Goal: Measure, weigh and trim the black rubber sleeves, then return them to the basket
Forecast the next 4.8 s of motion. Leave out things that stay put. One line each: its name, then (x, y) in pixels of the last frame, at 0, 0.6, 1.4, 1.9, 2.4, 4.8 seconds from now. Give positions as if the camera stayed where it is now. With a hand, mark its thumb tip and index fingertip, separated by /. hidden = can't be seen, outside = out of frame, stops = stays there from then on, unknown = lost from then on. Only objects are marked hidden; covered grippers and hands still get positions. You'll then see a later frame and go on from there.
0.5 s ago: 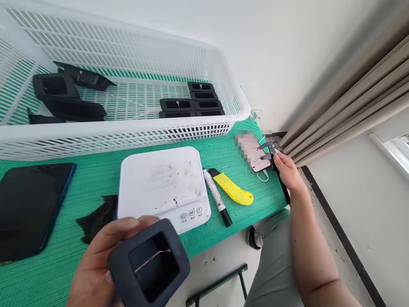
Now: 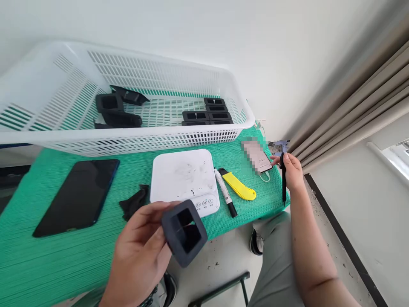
black rectangular rubber sleeve: (184, 232) (184, 266) (189, 292) (195, 282) (208, 266) (231, 234)
black caliper: (283, 164) (221, 246) (233, 263) (291, 188) (288, 167) (271, 151)
left hand: (163, 221)/(162, 206) (160, 278)/(154, 246) (174, 306)/(157, 285) (181, 295)/(166, 278) (198, 267)/(186, 249) (220, 223)/(215, 214)
right hand: (284, 153)/(277, 165) (217, 258)/(230, 261) (231, 276)/(244, 277) (278, 195)/(282, 188) (283, 164)/(281, 152) (268, 160)/(270, 142)

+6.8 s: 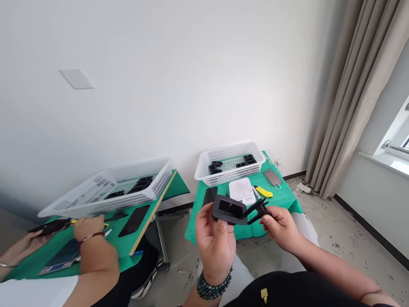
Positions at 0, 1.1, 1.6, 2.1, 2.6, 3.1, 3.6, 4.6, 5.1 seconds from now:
black rectangular rubber sleeve: (229, 210) (233, 216) (236, 214) (236, 214) (240, 218) (252, 234) (248, 229) (236, 191) (236, 198)
black caliper: (263, 210) (264, 210) (265, 213) (265, 208) (259, 213) (270, 229) (279, 214) (264, 183) (254, 184)
left hand: (221, 216)/(213, 205) (226, 226)/(215, 211) (228, 218)/(223, 205) (228, 199)/(234, 199) (234, 202)/(239, 203) (248, 216)/(252, 218) (244, 219)/(246, 220) (236, 191)/(236, 191) (227, 197)/(236, 198)
right hand: (259, 214)/(266, 229) (264, 218)/(267, 229) (264, 220)/(263, 230) (262, 210)/(278, 222) (258, 215)/(266, 225) (268, 228)/(277, 242) (274, 213)/(278, 224) (260, 189)/(260, 188) (250, 186)/(251, 188)

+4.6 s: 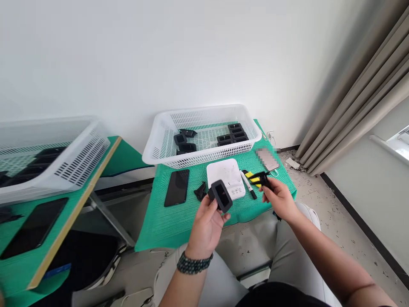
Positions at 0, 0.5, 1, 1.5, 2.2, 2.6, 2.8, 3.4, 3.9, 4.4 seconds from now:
black rectangular rubber sleeve: (220, 196) (219, 200) (234, 216) (234, 198) (234, 201) (235, 201) (237, 202) (234, 199) (223, 194) (221, 196)
black caliper: (265, 182) (247, 178) (271, 185) (257, 189) (268, 189) (294, 181) (287, 177) (273, 174) (245, 198) (244, 198)
left hand: (219, 199)/(219, 193) (204, 199)/(218, 198) (227, 210)/(233, 204) (227, 199)/(234, 193) (228, 203)/(233, 196) (230, 203)/(234, 196) (231, 204)/(234, 197) (229, 202)/(234, 195) (217, 196)/(224, 194) (215, 191)/(222, 195)
right hand: (259, 191)/(258, 188) (242, 182)/(242, 184) (269, 185)/(263, 187) (256, 191)/(249, 192) (267, 189)/(264, 190) (285, 178)/(282, 180) (278, 174)/(277, 180) (264, 179)/(263, 185) (251, 197)/(239, 210) (242, 206)/(240, 203)

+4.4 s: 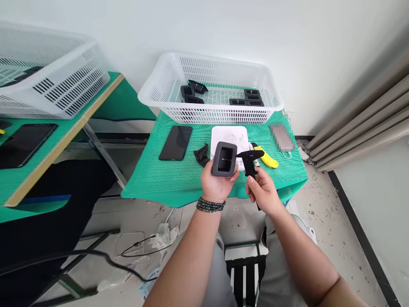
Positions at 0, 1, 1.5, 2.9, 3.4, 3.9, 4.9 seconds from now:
black rectangular rubber sleeve: (224, 159) (222, 168) (218, 169) (226, 175) (223, 179) (220, 183) (216, 164)
black caliper: (251, 169) (226, 194) (223, 195) (229, 201) (224, 216) (228, 210) (279, 144)
left hand: (218, 153)/(225, 159) (224, 156)/(234, 158) (214, 154)/(224, 167) (223, 159)/(234, 170) unknown
right hand: (247, 176)/(244, 174) (229, 190)/(228, 206) (223, 195)/(216, 202) (226, 189)/(225, 216) (225, 212)/(216, 221) (226, 201)/(227, 220) (275, 155)/(273, 151)

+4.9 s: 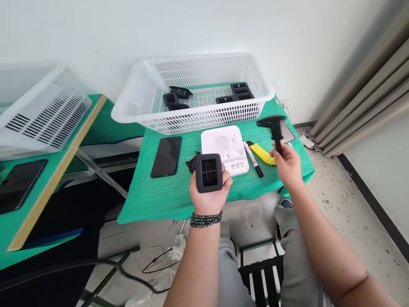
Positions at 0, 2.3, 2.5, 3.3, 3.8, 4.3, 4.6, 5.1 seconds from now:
black rectangular rubber sleeve: (208, 172) (262, 169) (258, 171) (257, 182) (253, 183) (255, 187) (255, 186) (268, 178)
black caliper: (277, 136) (278, 146) stops
crumpled black cloth scrap: (192, 163) (247, 182) (240, 180) (240, 174) (235, 179) (238, 182) (239, 180) (246, 174)
left hand: (200, 160)/(214, 166) (251, 175)/(251, 179) (249, 173)/(250, 173) (245, 167)/(247, 170) (241, 172)/(242, 181) (250, 176)/(241, 191) (254, 174)/(244, 189) (252, 163)/(249, 178)
right hand: (273, 150)/(272, 146) (266, 157)/(264, 161) (263, 158)/(262, 163) (260, 165)/(258, 176) (256, 166)/(257, 179) (249, 171)/(259, 184) (248, 170)/(257, 182) (276, 150)/(265, 162)

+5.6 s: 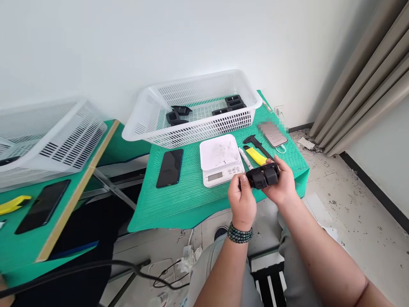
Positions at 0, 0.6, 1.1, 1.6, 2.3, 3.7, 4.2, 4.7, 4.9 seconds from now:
black rectangular rubber sleeve: (265, 176) (272, 164) (262, 165) (249, 180) (270, 165) (246, 176) (261, 174) (242, 192) (244, 186)
crumpled black cloth scrap: (243, 182) (249, 182) (238, 179) (232, 180) (249, 176) (235, 171) (251, 170) (232, 174) (231, 173)
left hand: (244, 173)/(249, 186) (256, 184)/(256, 177) (249, 172)/(247, 175) (244, 172)/(240, 175) (259, 174)/(257, 174) (235, 169)/(239, 177) (253, 170)/(248, 184) (232, 171)/(237, 180) (233, 173)/(240, 177)
right hand: (273, 151)/(268, 163) (278, 147)/(274, 158) (271, 149)/(267, 157) (252, 158)/(252, 169) (280, 149)/(273, 157) (244, 152)/(253, 172) (266, 151)/(266, 164) (238, 166)/(246, 187) (245, 157)/(249, 180)

